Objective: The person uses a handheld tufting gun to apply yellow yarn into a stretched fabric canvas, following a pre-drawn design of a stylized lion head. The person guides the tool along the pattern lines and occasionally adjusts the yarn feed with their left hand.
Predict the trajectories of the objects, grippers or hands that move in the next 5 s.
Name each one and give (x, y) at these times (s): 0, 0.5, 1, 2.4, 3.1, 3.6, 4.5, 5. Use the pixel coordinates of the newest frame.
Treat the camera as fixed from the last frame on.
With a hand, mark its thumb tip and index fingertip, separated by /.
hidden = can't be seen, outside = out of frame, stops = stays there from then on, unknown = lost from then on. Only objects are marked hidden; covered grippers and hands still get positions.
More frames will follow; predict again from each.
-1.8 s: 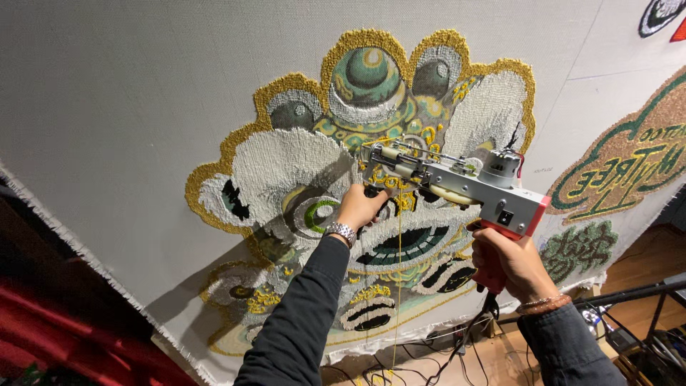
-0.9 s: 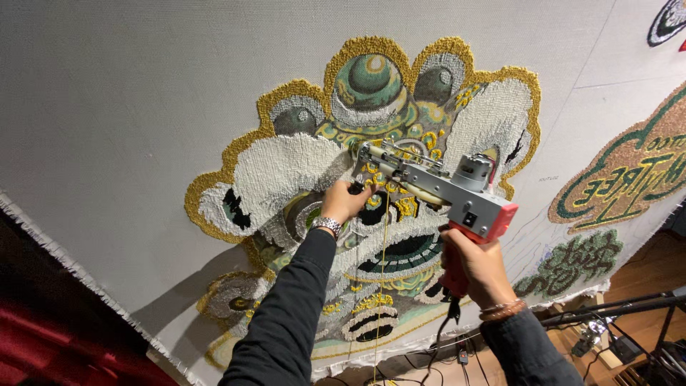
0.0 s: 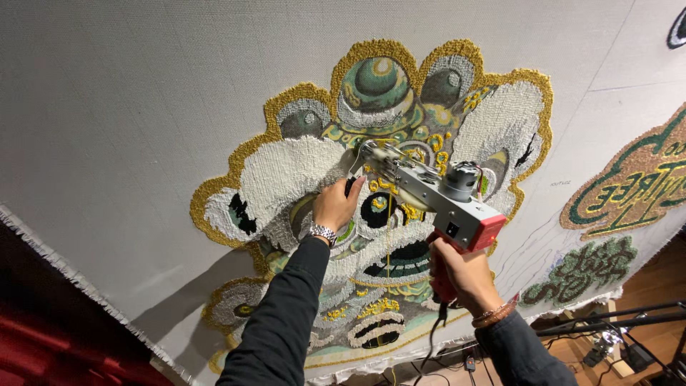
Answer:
grey and red tufting gun: (439, 197) (433, 196) (429, 195) (490, 195) (473, 188) (459, 184) (436, 178) (440, 175)
left hand: (361, 180)/(350, 195) (362, 179)/(351, 197) (359, 181)/(355, 189) (405, 203)/(409, 209) (395, 214)/(394, 217) (391, 197)/(384, 203) (367, 180)/(371, 190) (372, 179)/(361, 192)
right hand: (435, 241)/(433, 245) (438, 242)/(446, 215) (444, 238)/(454, 228) (512, 248)/(490, 233) (498, 237)/(476, 230) (474, 228)/(468, 225) (463, 217)/(473, 203) (455, 217)/(458, 186)

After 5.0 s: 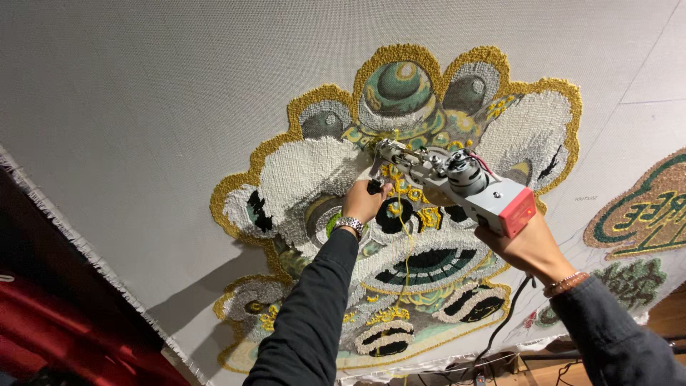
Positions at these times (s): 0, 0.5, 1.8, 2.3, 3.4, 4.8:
grey and red tufting gun: (461, 186) (466, 192) (494, 197) (498, 201) (488, 192) (461, 192)
left hand: (390, 186)/(378, 199) (402, 190)/(390, 194) (411, 211)/(412, 218) (419, 212)/(415, 218) (417, 206)/(404, 211) (396, 188)/(382, 204)
right hand: (476, 230)/(481, 198) (481, 240)/(477, 231) (518, 250)/(495, 241) (521, 252)/(498, 243) (511, 240)/(496, 237) (476, 235)/(472, 231)

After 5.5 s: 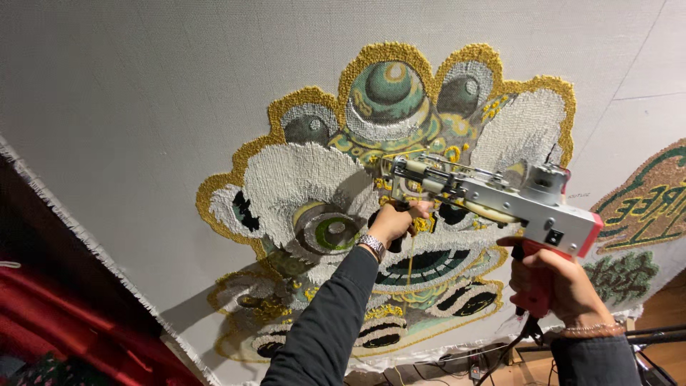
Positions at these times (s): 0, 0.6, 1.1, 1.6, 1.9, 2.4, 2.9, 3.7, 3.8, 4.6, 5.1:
grey and red tufting gun: (506, 204) (505, 232) (510, 249) (498, 254) (470, 262) (452, 281) (450, 284) (425, 289) (404, 292) (387, 301) (391, 307)
yellow yarn strand: (409, 273) (409, 273) (409, 273) (409, 273) (409, 273) (409, 273) (409, 273) (443, 346) (515, 371) (557, 307) (530, 355)
left hand: (427, 204)/(428, 207) (417, 210)/(406, 197) (360, 153)/(356, 138) (361, 195)/(354, 159) (398, 264)/(376, 234) (376, 287)/(380, 287) (381, 286)/(377, 295) (351, 303)/(357, 311) (339, 310)/(343, 320) (337, 325)/(344, 334) (337, 330)/(344, 348)
right hand: (526, 259)/(497, 242) (513, 291)/(493, 275) (513, 310)/(507, 313) (503, 312)/(492, 311) (491, 323)/(461, 308) (489, 337)/(460, 328) (486, 337)/(457, 327) (521, 361)/(538, 355) (599, 379)/(621, 370) (607, 189)/(571, 194) (507, 266)/(496, 270)

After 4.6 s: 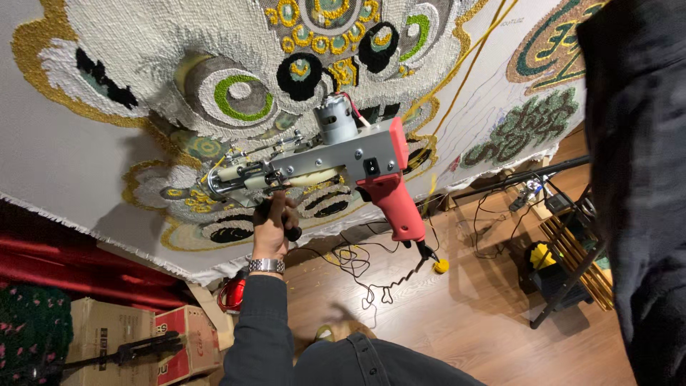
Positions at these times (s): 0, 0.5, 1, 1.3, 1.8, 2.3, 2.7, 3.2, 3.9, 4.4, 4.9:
grey and red tufting gun: (327, 163) (332, 168) (335, 169) (338, 168) (350, 157) (371, 142) (381, 122) (402, 51) (419, 27) (413, 21) (402, 21)
yellow yarn strand: (456, 96) (417, 136) (417, 132) (425, 148) (269, 108) stops
left hand: (279, 192)/(290, 200) (280, 197)/(291, 211) (285, 197)/(293, 211) (285, 196)/(290, 209) (289, 188)/(294, 193) (300, 171)/(308, 183) (310, 148)/(311, 152) (320, 78)/(319, 96) (327, 45)/(316, 68) (322, 42)/(317, 62) (314, 40)/(309, 55)
right hand: outside (438, 103)/(430, 112) (450, 103)/(436, 110) (448, 123)/(436, 131) (438, 129)/(411, 147) (407, 163)/(385, 178) (414, 144)/(397, 160) (430, 84)/(420, 101) (434, 62)/(426, 83) (426, 57)/(415, 82) (409, 53)/(407, 70)

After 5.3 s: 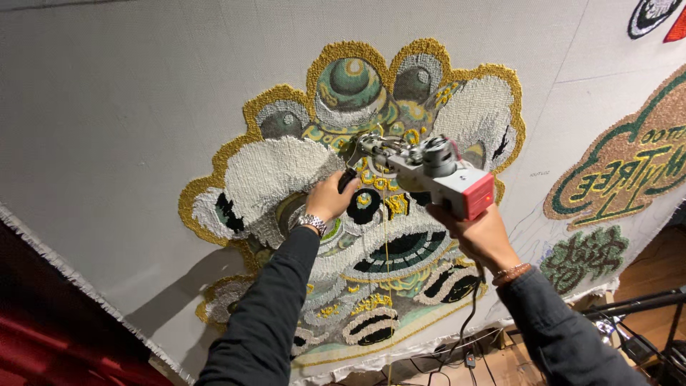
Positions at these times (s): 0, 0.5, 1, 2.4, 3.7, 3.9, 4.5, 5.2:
grey and red tufting gun: (431, 177) (429, 177) (426, 179) (417, 178) (411, 183) (411, 183) (411, 180) (407, 180)
left hand: (357, 181)/(346, 180) (353, 178)/(345, 172) (351, 177)/(340, 168) (343, 174)/(335, 171) (343, 181)/(331, 167) (342, 179)/(329, 168) (339, 178)/(334, 176) (336, 181)/(329, 173)
right hand: (434, 211)/(446, 194) (439, 219)/(446, 187) (440, 219)/(452, 204) (432, 217)/(443, 203) (439, 222)/(441, 196) (442, 219)/(446, 194) (449, 204)/(442, 168) (450, 180)/(439, 159)

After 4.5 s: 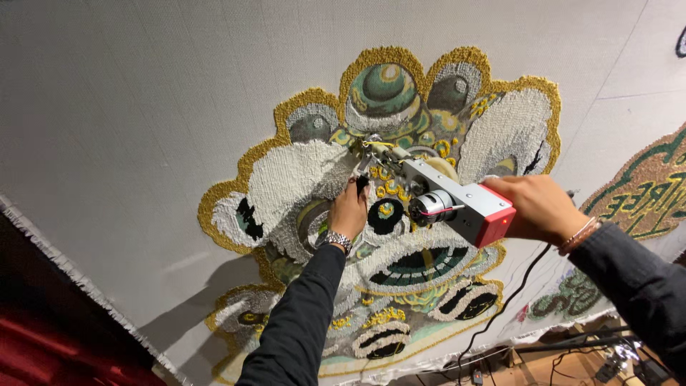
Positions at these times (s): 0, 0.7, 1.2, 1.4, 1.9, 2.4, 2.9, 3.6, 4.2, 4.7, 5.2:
grey and red tufting gun: (442, 193) (439, 192) (439, 193) (441, 195) (435, 194) (447, 200) (508, 211) (499, 230) (492, 235) (492, 232) (503, 236)
left hand: (364, 186)/(357, 184) (359, 189)/(352, 180) (361, 192)/(352, 186) (360, 193)/(353, 187) (355, 195)/(345, 187) (364, 203)/(354, 196) (424, 209)/(425, 212) (410, 231)/(411, 235) (406, 234)/(404, 237) (404, 234)/(397, 238) (414, 223)/(399, 226)
right hand: (486, 221)/(478, 182) (490, 196)/(479, 174) (498, 186)/(486, 172) (491, 188)/(481, 168) (491, 188)/(478, 173) (499, 222)/(479, 177) (525, 263)/(514, 242) (512, 279)/(494, 272) (504, 282)/(481, 273) (502, 278)/(478, 272) (512, 286)/(491, 280)

